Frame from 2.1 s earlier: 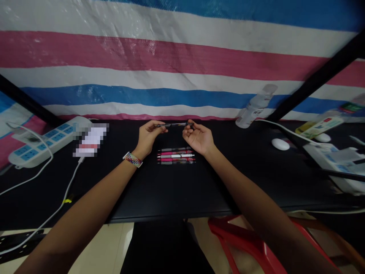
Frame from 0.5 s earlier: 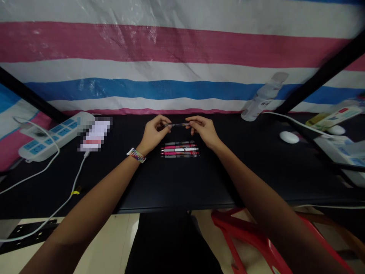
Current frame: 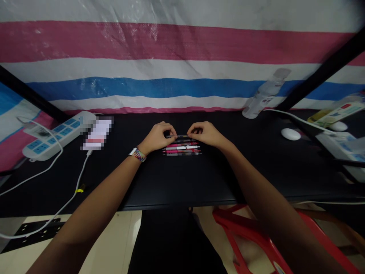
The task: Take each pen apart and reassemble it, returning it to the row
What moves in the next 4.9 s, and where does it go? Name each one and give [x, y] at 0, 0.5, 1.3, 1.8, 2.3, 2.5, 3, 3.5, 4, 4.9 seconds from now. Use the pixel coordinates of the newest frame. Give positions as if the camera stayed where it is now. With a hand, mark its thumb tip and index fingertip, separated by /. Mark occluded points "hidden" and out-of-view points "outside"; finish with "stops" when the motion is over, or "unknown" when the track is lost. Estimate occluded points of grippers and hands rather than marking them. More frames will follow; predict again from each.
black pen with grey grip: [182, 155] [182, 155] [182, 155] [182, 155] [178, 158] [177, 156] [183, 159] [183, 131] [177, 125] [176, 121]
left hand: [176, 136]/[176, 138] [175, 138]/[176, 139] [170, 129]/[173, 129] [170, 130]/[175, 133] [168, 130]/[173, 135] [170, 130]/[174, 135] [171, 131]/[175, 134] [182, 132]/[182, 131] [173, 128]/[173, 125] [169, 120]/[168, 120]
right hand: [189, 135]/[188, 136] [192, 138]/[188, 139] [192, 131]/[188, 128] [190, 134]/[185, 132] [183, 160]/[176, 161] [183, 162]/[178, 159] [184, 162]/[184, 160] [188, 133]/[186, 134] [187, 120]/[187, 121] [187, 120]/[187, 119]

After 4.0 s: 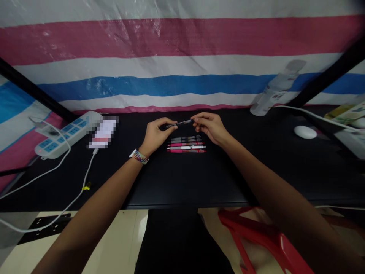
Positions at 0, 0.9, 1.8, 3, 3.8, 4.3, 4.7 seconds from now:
left hand: [177, 126]/[177, 124] [173, 118]/[172, 119] [167, 118]/[164, 116] [164, 118]/[163, 115] [171, 121]/[169, 119] [170, 118]/[171, 119] [172, 122]/[170, 113]
right hand: [191, 118]/[191, 119] [191, 119]/[192, 117] [196, 115]/[196, 114] [202, 109]/[202, 113] [196, 113]/[195, 117] stops

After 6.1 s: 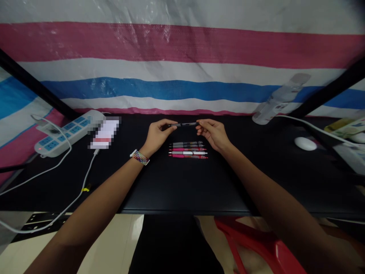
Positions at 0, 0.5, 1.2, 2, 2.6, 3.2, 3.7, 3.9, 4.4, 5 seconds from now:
right hand: [197, 119]/[197, 122] [202, 116]/[194, 118] [203, 115]/[196, 116] [204, 116]/[200, 115] [204, 118]/[202, 115] [203, 118]/[200, 116] [205, 116]/[200, 115] [203, 119]/[201, 117] [206, 116]/[200, 116] [202, 118]/[200, 118]

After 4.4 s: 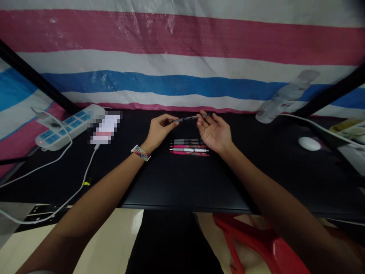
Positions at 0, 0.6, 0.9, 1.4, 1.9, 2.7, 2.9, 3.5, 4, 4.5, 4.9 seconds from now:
black pen with grey grip: [188, 140] [188, 140] [188, 140] [188, 140] [188, 140] [188, 140] [188, 140] [191, 143] [190, 147] [190, 147] [187, 148]
black pen with grey grip: [188, 143] [188, 143] [188, 143] [188, 143] [188, 143] [188, 143] [188, 143] [191, 146] [190, 152] [191, 152] [188, 152]
pink pen: [189, 146] [189, 146] [189, 146] [189, 146] [189, 146] [189, 146] [189, 146] [190, 150] [190, 156] stops
white pen: [189, 150] [189, 150] [189, 150] [189, 150] [189, 150] [189, 150] [189, 150] [190, 153] [189, 158] stops
pink pen: [189, 154] [189, 154] [189, 154] [189, 154] [189, 154] [189, 154] [189, 154] [190, 157] [189, 162] [188, 162] [183, 162]
black pen with grey grip: [186, 118] [188, 119] [189, 128] [189, 137] [189, 138] [191, 138] [191, 138] [191, 139] [189, 144] [189, 144] [186, 144]
left hand: [180, 123]/[178, 119] [179, 121]/[177, 123] [182, 129]/[182, 129] [183, 133]/[181, 137] [181, 132]/[181, 137] [181, 126]/[183, 129] [182, 125]/[185, 129] [180, 126]/[185, 132] [176, 131]/[182, 138] stops
right hand: [208, 113]/[203, 112] [205, 115]/[202, 115] [198, 124]/[199, 126] [196, 136]/[194, 137] [197, 136]/[195, 138] [203, 124]/[197, 126] [206, 126]/[200, 125] [203, 129]/[196, 127] [201, 135]/[195, 133] [197, 139]/[191, 137] [188, 160]/[182, 163]

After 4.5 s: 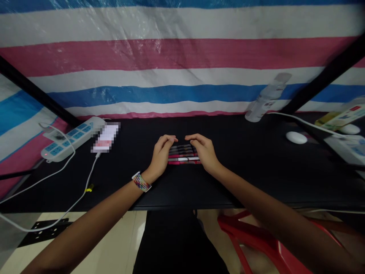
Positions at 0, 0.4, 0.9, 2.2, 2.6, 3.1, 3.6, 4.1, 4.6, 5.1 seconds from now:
pink pen: [184, 163] [178, 163] [183, 169] [178, 128] [178, 127] [178, 127] [176, 124] [177, 124] stops
left hand: [172, 138]/[177, 142] [169, 137]/[175, 142] [169, 137]/[175, 142] [172, 129]/[174, 129] [172, 127]/[173, 126] [172, 127]/[172, 129] [172, 127]/[168, 126] [170, 125]/[166, 127] [165, 124]/[164, 122] [163, 125]/[163, 121]
right hand: [191, 141]/[185, 139] [183, 160]/[178, 164] [185, 170]/[183, 171] [184, 127]/[186, 126] [186, 124]/[186, 124] [186, 126]/[187, 123] [187, 124]/[189, 124] [190, 123]/[192, 122] [194, 121]/[196, 120] [196, 118]/[198, 119]

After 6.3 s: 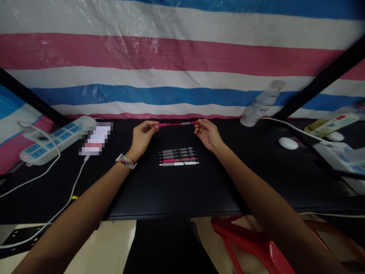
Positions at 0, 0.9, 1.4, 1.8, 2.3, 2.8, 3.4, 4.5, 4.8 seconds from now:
left hand: [159, 126]/[159, 123] [166, 130]/[165, 130] [166, 127]/[164, 135] [163, 126]/[161, 136] [166, 131]/[165, 123] [167, 131]/[166, 133] [167, 133]/[166, 131] [166, 130]/[166, 127] [167, 130]/[167, 127]
right hand: [196, 118]/[200, 122] [188, 121]/[193, 127] [188, 120]/[194, 127] [187, 121]/[191, 128] [188, 121]/[192, 128] [187, 122]/[190, 128] [186, 123]/[189, 128] [188, 121]/[182, 121] [192, 121]/[183, 121]

